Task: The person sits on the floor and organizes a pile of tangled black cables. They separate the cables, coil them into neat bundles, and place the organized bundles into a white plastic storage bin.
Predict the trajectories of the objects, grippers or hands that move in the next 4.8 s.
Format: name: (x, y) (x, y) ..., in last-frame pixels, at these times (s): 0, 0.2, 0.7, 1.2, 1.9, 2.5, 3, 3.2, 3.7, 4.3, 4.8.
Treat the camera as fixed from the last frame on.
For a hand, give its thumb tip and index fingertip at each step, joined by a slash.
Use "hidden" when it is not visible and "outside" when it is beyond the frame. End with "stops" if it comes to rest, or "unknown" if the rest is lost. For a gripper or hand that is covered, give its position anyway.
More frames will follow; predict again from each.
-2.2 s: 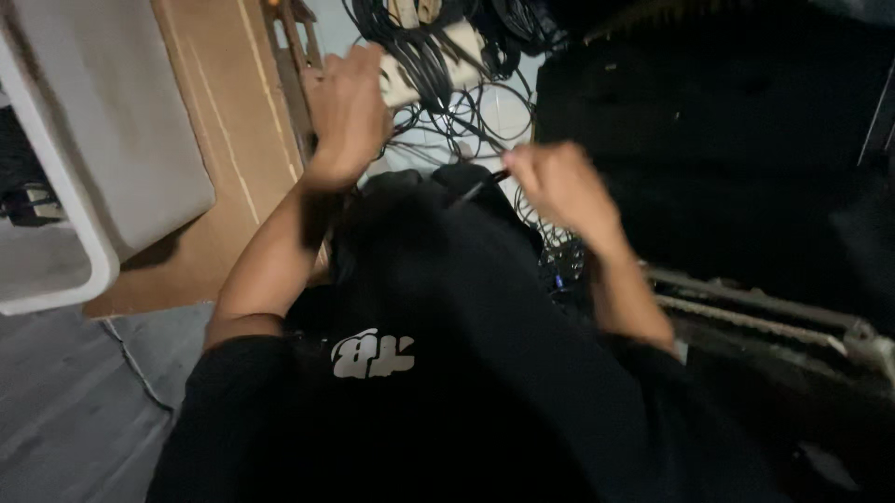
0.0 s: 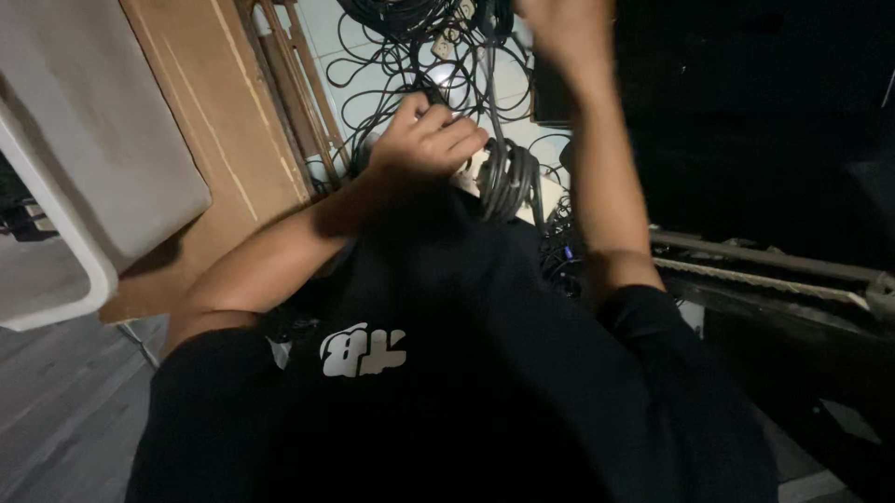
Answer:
white power strip with black cord: (506, 179) (484, 96) (498, 128) (477, 36) (508, 79) (491, 146) (465, 161) (465, 155) (448, 57) (478, 137) (498, 145)
left hand: (465, 145)/(475, 127) (424, 83)/(432, 62) (442, 109)/(453, 86) (402, 71)/(418, 25) (432, 83)/(447, 51) (442, 139)/(458, 109) (418, 169)/(428, 136) (415, 168)/(422, 131) (393, 83)/(378, 42) (420, 136)/(433, 102) (446, 160)/(445, 111)

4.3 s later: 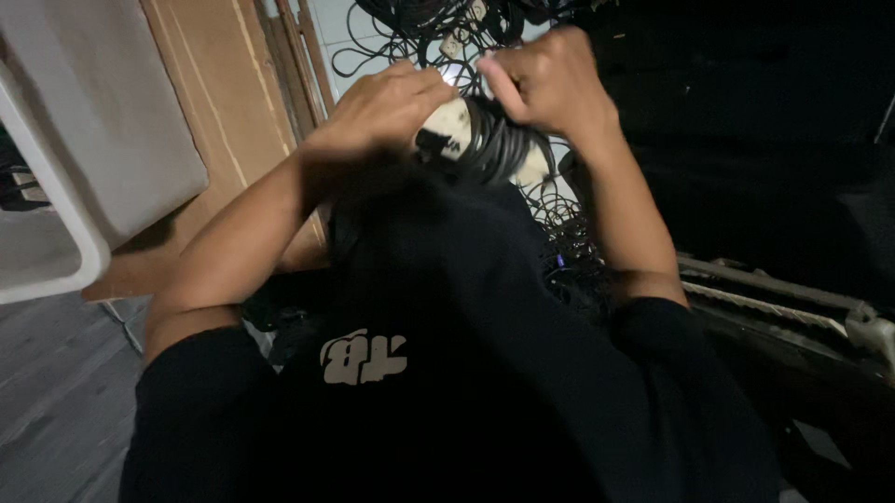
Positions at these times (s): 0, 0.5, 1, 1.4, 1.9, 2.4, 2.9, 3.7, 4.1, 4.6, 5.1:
white power strip with black cord: (487, 140) (508, 150) (514, 83) outside (401, 10) (372, 45) (533, 177) (474, 127) outside (471, 119) outside
left hand: (428, 134)/(444, 101) (455, 161)/(458, 112) (468, 119)/(458, 31) (351, 41)/outside unknown
right hand: (482, 56)/(509, 83) (488, 88)/(470, 78) (467, 61)/(460, 51) (434, 108)/(432, 116) (515, 168)/(506, 166) outside outside (613, 5)/outside (450, 50)/(446, 80) (513, 53)/(521, 55) (464, 87)/(463, 120)

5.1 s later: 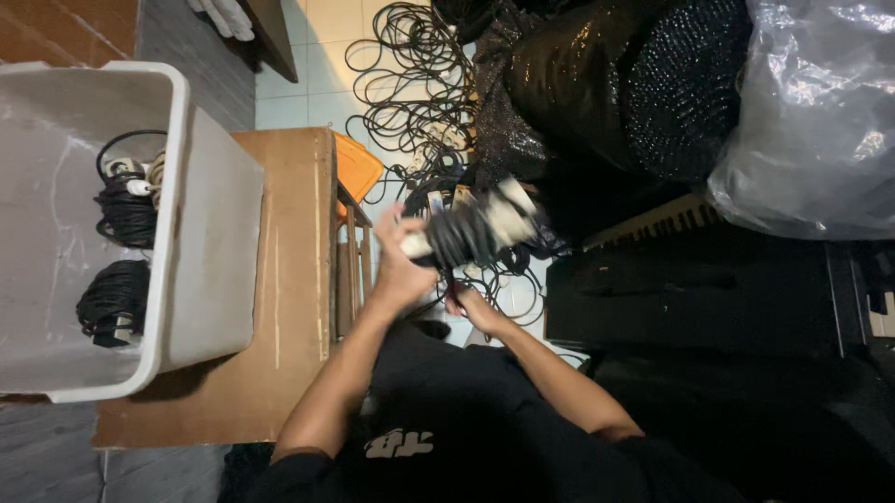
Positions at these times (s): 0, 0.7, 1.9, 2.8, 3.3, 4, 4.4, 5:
white power strip with black cord: (466, 231) (521, 318) (541, 283) (444, 211) (484, 205) (411, 206) (497, 294) (508, 295)
left hand: (446, 260)/(395, 204) (476, 292)/(485, 287) (505, 293)/(492, 249) (430, 243)/(380, 223) (433, 244)/(406, 210) (374, 226)/(377, 205) (456, 277)/(460, 272) (471, 294)/(464, 272)
right hand: (456, 284)/(456, 308) (527, 230)/(526, 231) (526, 217)/(523, 222) (492, 303)/(492, 299) (509, 260)/(508, 245) (496, 275)/(497, 272) (477, 216)/(496, 229) (468, 224)/(469, 248)

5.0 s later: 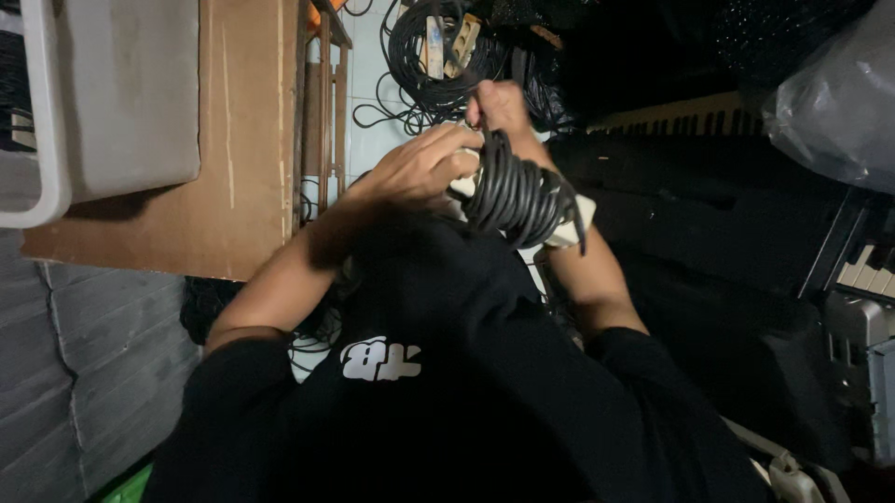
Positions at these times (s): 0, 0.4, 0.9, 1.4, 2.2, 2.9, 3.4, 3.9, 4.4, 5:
white power strip with black cord: (515, 196) (502, 95) (416, 14) (504, 196) (473, 74) (484, 201) (516, 130) (468, 30) (480, 121) (513, 134)
left hand: (474, 191)/(471, 163) (439, 88)/(441, 78) (349, 21)/outside (467, 178)/(479, 174) (411, 80)/(425, 53) (458, 168)/(476, 159) (486, 164)/(437, 87) (437, 62)/(384, 14) (419, 113)/(442, 98) (469, 153)/(452, 122)
right hand: (483, 87)/(475, 119) (446, 174)/(446, 189) (498, 224)/(516, 235) (547, 50)/(573, 39) (494, 242)/(465, 199) (553, 97)/(538, 84) (464, 115)/(464, 120) (470, 169)/(470, 193) (517, 172)/(556, 175) (464, 157)/(458, 180)

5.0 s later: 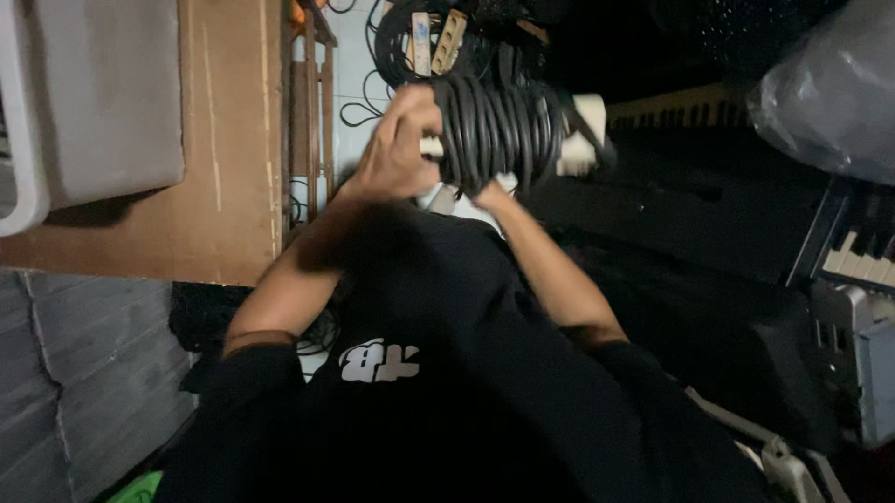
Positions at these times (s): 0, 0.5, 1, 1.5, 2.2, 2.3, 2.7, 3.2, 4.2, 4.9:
white power strip with black cord: (501, 133) (425, 118) (432, 142) (379, 84) (379, 41) (345, 29) (402, 125) (409, 62) (461, 150) (356, 63)
left hand: (456, 153)/(438, 123) (368, 114)/(390, 100) (410, 153)/(368, 121) (324, 111)/(334, 80) (346, 79)/(296, 64) (296, 53)/(272, 38) (347, 125)/(371, 104) (396, 102)/(335, 83) (439, 175)/(407, 136) (319, 99)/(314, 76)
right hand: (452, 157)/(447, 180) (529, 146)/(533, 153) (429, 153)/(426, 136) (508, 184)/(514, 172) (450, 180)/(459, 212) (476, 188)/(481, 222) (526, 143)/(557, 137) (446, 137)/(449, 157) (464, 117)/(459, 125) (506, 220)/(527, 224)

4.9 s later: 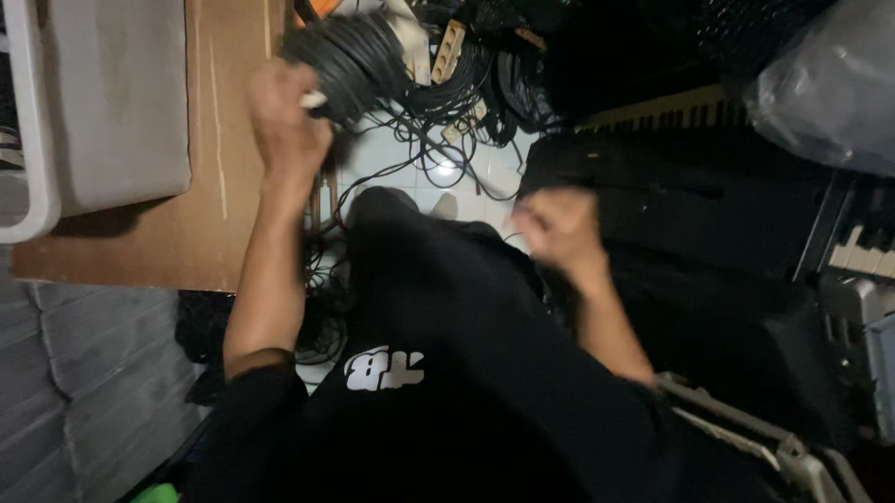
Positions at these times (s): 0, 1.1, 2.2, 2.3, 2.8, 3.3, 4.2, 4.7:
white power strip with black cord: (352, 64) (416, 113) (332, 96) (297, 80) (199, 72) (71, 26) outside outside
left hand: (318, 102)/(312, 78) (381, 121)/(396, 107) (322, 142)/(247, 83) (296, 134)/(223, 71) (174, 163)/(92, 96) outside outside outside
right hand: (506, 215)/(527, 218) (480, 150)/(511, 152) (365, 129)/(361, 93) (323, 108)/(349, 68) (287, 62)/(259, 92) (195, 60)/(198, 69) outside outside

